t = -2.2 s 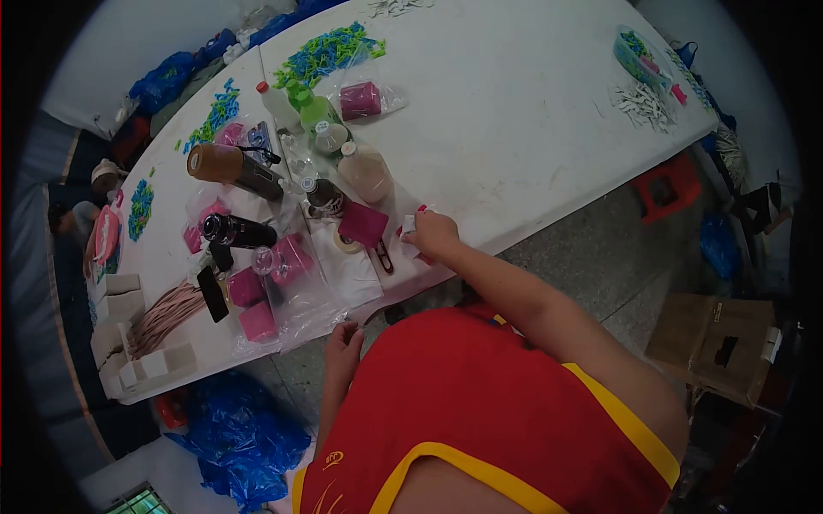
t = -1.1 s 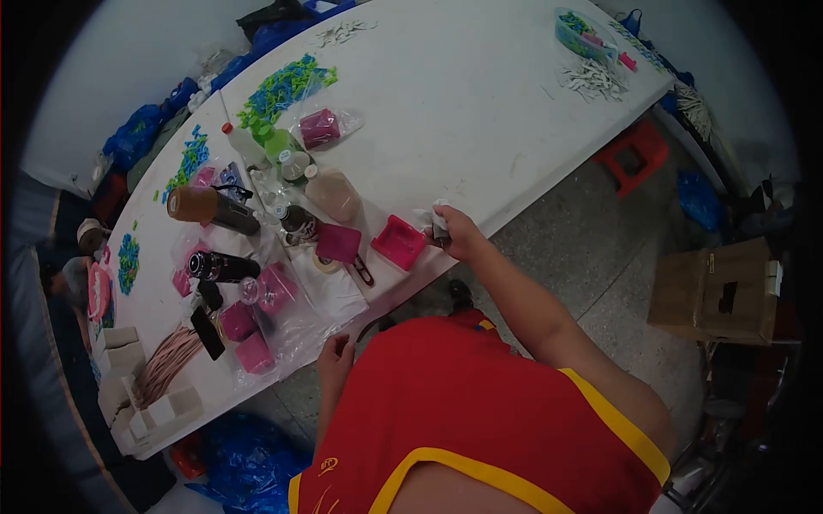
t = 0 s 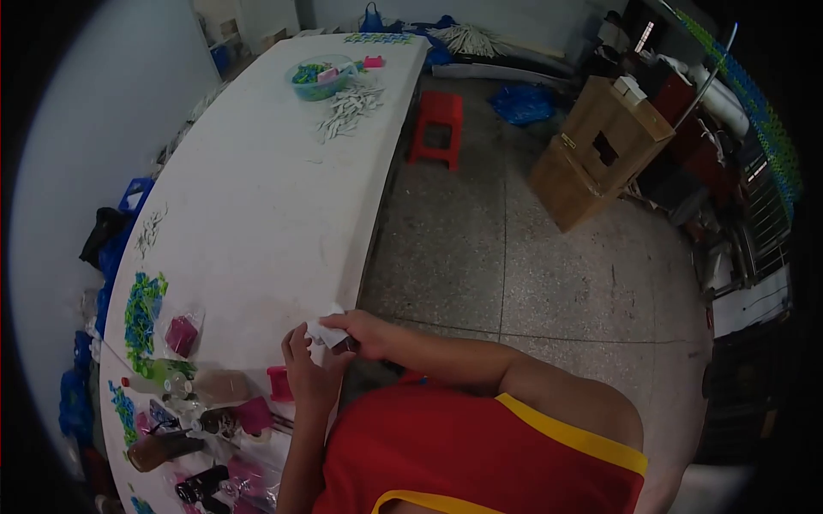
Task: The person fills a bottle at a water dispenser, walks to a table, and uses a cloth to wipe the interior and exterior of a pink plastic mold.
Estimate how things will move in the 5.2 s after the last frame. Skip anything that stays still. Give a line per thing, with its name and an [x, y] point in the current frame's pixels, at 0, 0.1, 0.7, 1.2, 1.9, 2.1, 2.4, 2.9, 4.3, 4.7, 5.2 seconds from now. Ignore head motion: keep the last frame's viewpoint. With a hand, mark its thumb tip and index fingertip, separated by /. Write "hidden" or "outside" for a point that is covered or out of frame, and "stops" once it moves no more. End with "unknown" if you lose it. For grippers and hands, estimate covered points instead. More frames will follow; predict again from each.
white wiping cloth: [325, 333] [327, 334] [317, 344] [303, 362] [302, 381] [311, 386] [308, 388] [310, 378] [276, 391] [274, 390] [281, 392]
small dark gray block: [345, 346] [344, 345] [328, 359] [310, 379] [287, 375] [293, 388] [296, 393] [302, 401] hidden hidden [270, 453]
left hand: [348, 358]/[306, 327] [348, 356]/[306, 326] [338, 369]/[299, 349] [318, 381]/[280, 369] [286, 395]/[261, 384] [294, 397]/[276, 387] [302, 402]/[276, 392] [316, 406]/[294, 392] [274, 453]/[268, 454] [273, 457]/[264, 455] [297, 417]/[253, 405]
right hand: [323, 319]/[320, 327] [322, 320]/[319, 326] [312, 325]/[306, 339] [298, 349]/[294, 364] [285, 368]/[293, 382] [290, 369]/[296, 386] [287, 372]/[288, 388] [299, 369]/[308, 378] [284, 390]/[281, 383] [281, 388]/[274, 377] [276, 390]/[270, 383]

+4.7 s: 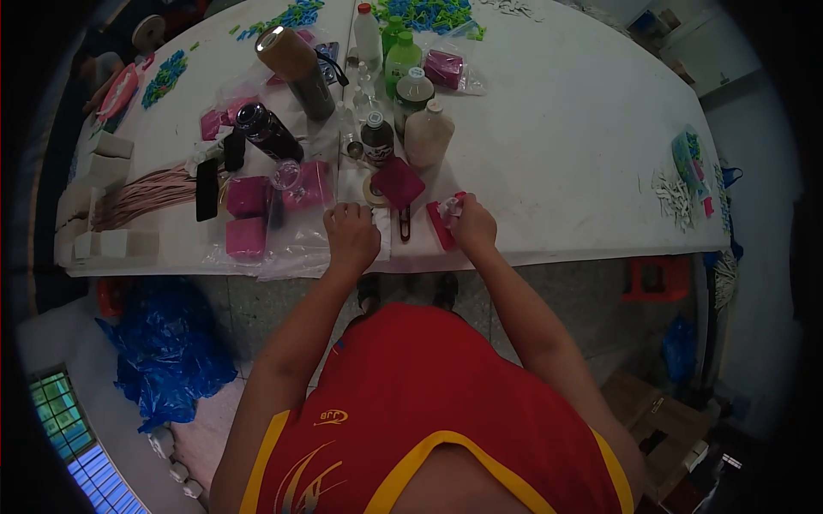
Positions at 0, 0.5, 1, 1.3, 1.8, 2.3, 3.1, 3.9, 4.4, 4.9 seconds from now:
white wiping cloth: [449, 208] [481, 235] [497, 239] [483, 256] [485, 245] [484, 242] [473, 240] [457, 234] [476, 235] [482, 217]
small pink mold insert: hidden [463, 241] [485, 269] [474, 245] [465, 260] [450, 243] [452, 261] [430, 255] [425, 255] [406, 269]
left hand: [368, 226]/[366, 214] [469, 268]/[466, 209] [488, 288]/[499, 237] [479, 286]/[487, 230] [469, 288]/[476, 233] [454, 276]/[456, 221] [465, 280]/[473, 224] [432, 227]/[465, 238] [418, 237]/[454, 247] [408, 265]/[416, 260]
right hand: [455, 216]/[466, 206] [485, 232]/[483, 217] [492, 244]/[493, 231] [491, 260]/[491, 236] [492, 238]/[492, 229] [505, 239]/[502, 230] [473, 243]/[486, 238] [469, 254]/[471, 239] [486, 251]/[491, 245] [486, 224]/[490, 217]

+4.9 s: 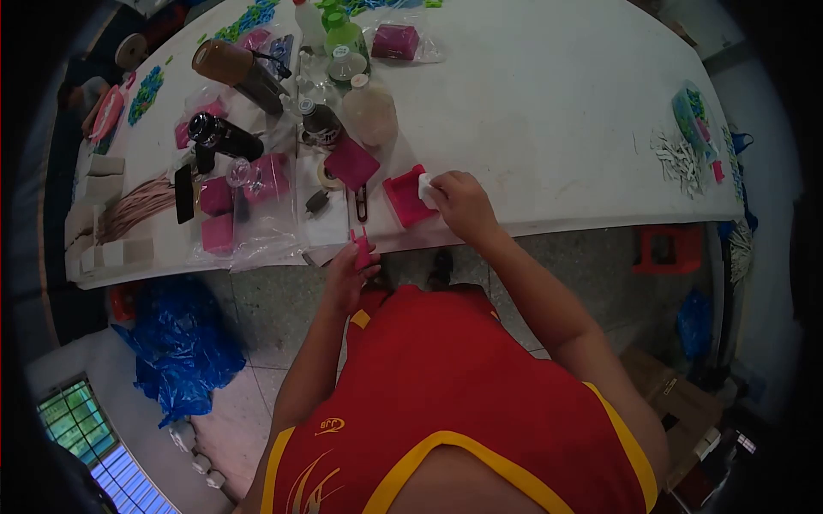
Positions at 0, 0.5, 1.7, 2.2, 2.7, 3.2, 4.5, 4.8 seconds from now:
white wiping cloth: [427, 190] [404, 179] [460, 208] [415, 281] [346, 351] [337, 363] [354, 378] [338, 386]
square pink plastic mold: [410, 197] [399, 187] [450, 219] [406, 294] [315, 379] [308, 386] [337, 405] [334, 402]
small pink mold insert: [361, 251] [358, 230] [363, 211] stops
left hand: [351, 247]/[365, 241] [362, 243]/[338, 210] [458, 245]/[438, 189] [393, 288]/[405, 261] [290, 340]/[339, 334] [284, 350]/[328, 338] [311, 367]/[358, 361] [309, 363]/[356, 358]
right hand: [432, 197]/[436, 188] [393, 205]/[403, 192] [458, 245]/[440, 217] [437, 328]/[426, 305] [368, 350]/[349, 347] [361, 377]/[335, 357] [370, 381]/[365, 378] [354, 402]/[341, 402]

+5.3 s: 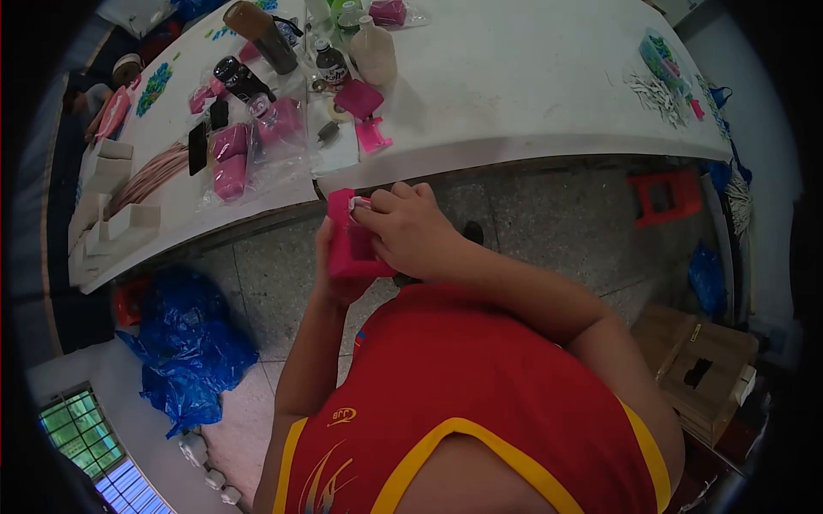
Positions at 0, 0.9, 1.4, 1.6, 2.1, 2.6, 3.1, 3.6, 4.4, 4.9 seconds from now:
white wiping cloth: [358, 206] [364, 213] [368, 217] [362, 231] [417, 167] [373, 219] [370, 254] [377, 228] [401, 243] [418, 245]
square pink plastic mold: [354, 239] [357, 233] [356, 236] [348, 236] [333, 241] [356, 248] [352, 249] [360, 248] [361, 225] [372, 231]
left hand: [324, 215]/[368, 202] [348, 237]/[359, 208] [348, 240]/[361, 211] [332, 232]/[358, 212] [290, 222]/[354, 212] [314, 217]/[368, 210] [327, 219]/[372, 218] [336, 216]/[375, 213] [367, 248]/[362, 193] [392, 275]/[364, 189]
right hand: [377, 236]/[361, 215] [376, 260]/[372, 260] [375, 241]/[375, 232] [374, 250]/[368, 241] [428, 177]/[421, 180] [411, 234]/[390, 227] [400, 278]/[383, 276] [403, 243]/[387, 238] [408, 234]/[368, 228] [422, 234]/[386, 226]

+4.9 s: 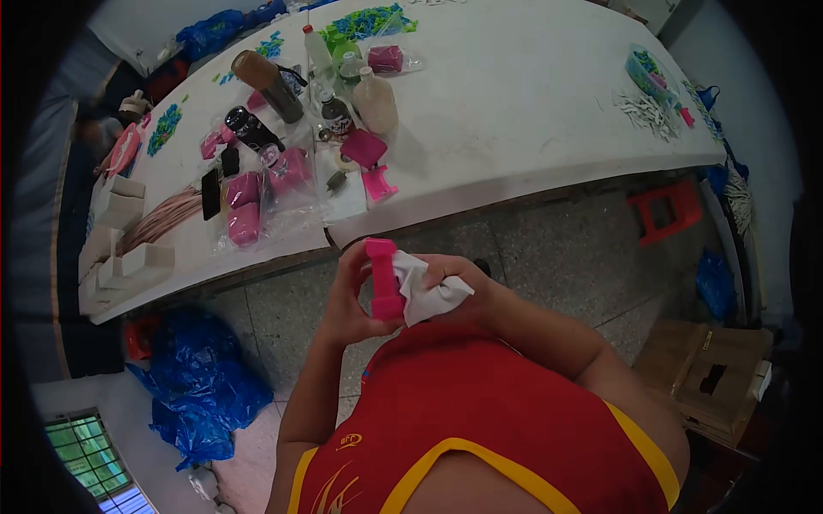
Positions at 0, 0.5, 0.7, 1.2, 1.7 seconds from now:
white wiping cloth: [426, 290] [419, 249] [450, 238] [422, 274] [397, 252]
square pink plastic mold: [383, 279] [346, 284] [348, 290] [374, 291] [404, 296]
left hand: [403, 318]/[375, 241] [294, 281]/[356, 249] [297, 284]/[364, 255] [322, 280]/[387, 259] [375, 278]/[411, 267]
right hand: [429, 281]/[396, 274] [441, 266]/[426, 260] [450, 253]/[443, 247] [431, 277]/[429, 265] [397, 258]/[396, 247]

